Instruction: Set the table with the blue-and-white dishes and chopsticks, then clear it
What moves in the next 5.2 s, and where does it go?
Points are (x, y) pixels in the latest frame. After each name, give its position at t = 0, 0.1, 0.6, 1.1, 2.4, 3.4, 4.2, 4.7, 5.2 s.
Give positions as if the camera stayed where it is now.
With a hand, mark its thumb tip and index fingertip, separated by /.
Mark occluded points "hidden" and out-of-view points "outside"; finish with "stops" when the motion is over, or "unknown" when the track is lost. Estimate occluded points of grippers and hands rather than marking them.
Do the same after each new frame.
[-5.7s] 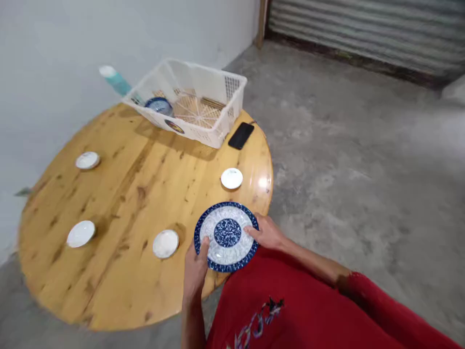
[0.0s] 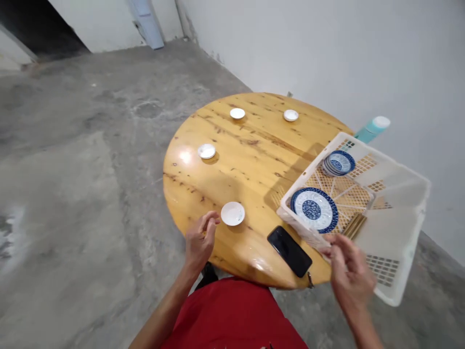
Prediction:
left hand: (213, 221)/(217, 215) (195, 231)/(201, 226) (70, 304)/(90, 298) (71, 238)/(90, 238) (109, 120)/(118, 126) (167, 87)/(169, 94) (211, 71)/(212, 79) (244, 72)/(243, 79) (284, 97)/(281, 98)
right hand: (333, 249)/(335, 235) (284, 263)/(284, 251) (154, 278)/(156, 273) (130, 241)/(129, 242) (116, 121)/(118, 123) (175, 81)/(176, 82) (206, 75)/(207, 75) (230, 81)/(231, 81) (236, 85)/(236, 91)

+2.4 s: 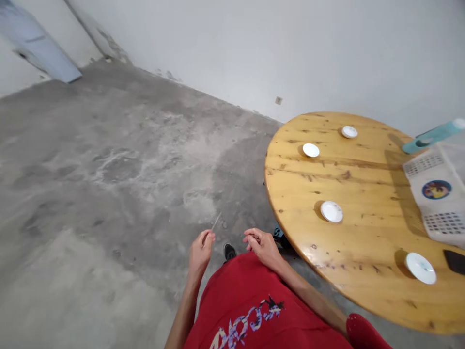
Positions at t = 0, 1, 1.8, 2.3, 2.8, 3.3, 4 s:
small white saucer: (349, 132) (349, 132) (349, 132) (349, 132) (349, 132) (347, 132) (316, 141)
left hand: (211, 234)/(213, 233) (216, 145)/(214, 151) (257, 109)/(256, 116) (297, 101)/(293, 107) (340, 114)/(336, 116) (345, 127)/(339, 129) (320, 136)/(316, 139)
right hand: (249, 237)/(244, 236) (239, 138)/(236, 137) (258, 115)/(256, 114) (292, 115)/(289, 114) (302, 118)/(298, 123) (300, 119)/(300, 122) (306, 139)/(304, 143)

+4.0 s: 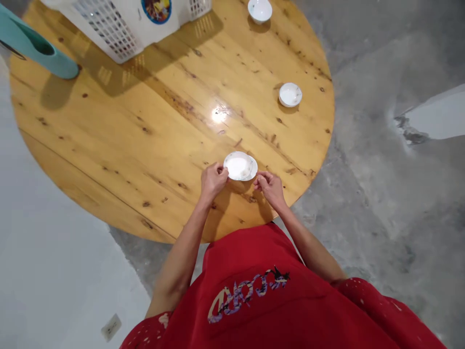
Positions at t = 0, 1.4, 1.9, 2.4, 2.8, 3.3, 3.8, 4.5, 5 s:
small white saucer: (240, 166) (254, 200) (267, 210) (359, 212) (369, 190) (359, 122) (317, 90) (289, 87) (287, 90)
left hand: (225, 169)/(227, 172) (243, 201)/(244, 204) (256, 212)/(256, 214) (349, 211)/(344, 215) (358, 189)/(353, 194) (349, 127)/(349, 134) (311, 97)/(307, 99) (288, 94)/(285, 99) (286, 98)/(280, 103)
right hand: (258, 176)/(255, 176) (263, 206)/(260, 207) (277, 213)/(274, 214) (364, 217)/(358, 217) (375, 196)/(370, 198) (368, 124)/(363, 128) (329, 87)/(327, 92) (298, 81)/(289, 85) (295, 84)/(289, 87)

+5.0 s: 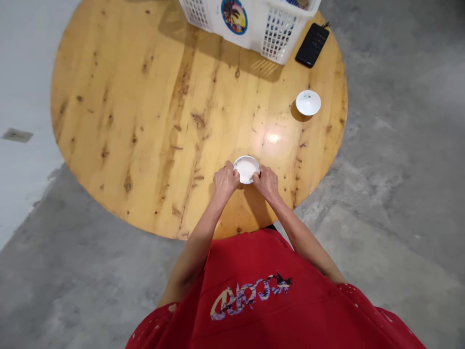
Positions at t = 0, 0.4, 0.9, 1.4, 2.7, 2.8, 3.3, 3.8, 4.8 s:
small white saucer: (246, 169) (246, 170) (246, 170) (249, 180) (269, 203) (282, 199) (367, 187) (357, 151) (310, 97)
left hand: (233, 171)/(232, 169) (234, 172)/(231, 171) (240, 173)/(235, 174) (242, 184)/(240, 177) (267, 209)/(265, 206) (279, 206)/(276, 204) (368, 192)/(360, 193) (352, 157)/(344, 156) (307, 104)/(297, 104)
right hand: (257, 174)/(258, 170) (257, 173)/(258, 170) (254, 173)/(256, 174) (259, 184)/(257, 182) (282, 202)/(278, 201) (294, 200)/(290, 200) (381, 188)/(370, 189) (374, 148)/(362, 152) (321, 90)/(314, 94)

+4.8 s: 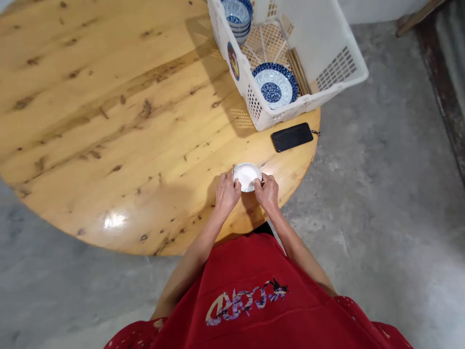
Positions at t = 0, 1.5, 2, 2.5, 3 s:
small white saucer: (247, 176) (245, 175) (243, 177) (247, 180) (263, 181)
left hand: (236, 180)/(235, 172) (237, 171)/(236, 166) (237, 174)/(232, 170) (245, 178)/(239, 178) (259, 180)/(255, 180)
right hand: (258, 179)/(257, 177) (255, 173)/(252, 164) (253, 175)/(251, 173) (260, 177)/(258, 178) (276, 180)/(272, 176)

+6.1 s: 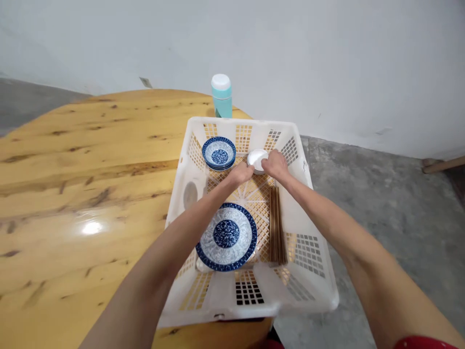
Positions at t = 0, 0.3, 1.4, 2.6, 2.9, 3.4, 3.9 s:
right hand: (266, 161)/(270, 156) (291, 164)/(286, 154) outside outside outside outside/(251, 315) (258, 272)/(259, 257)

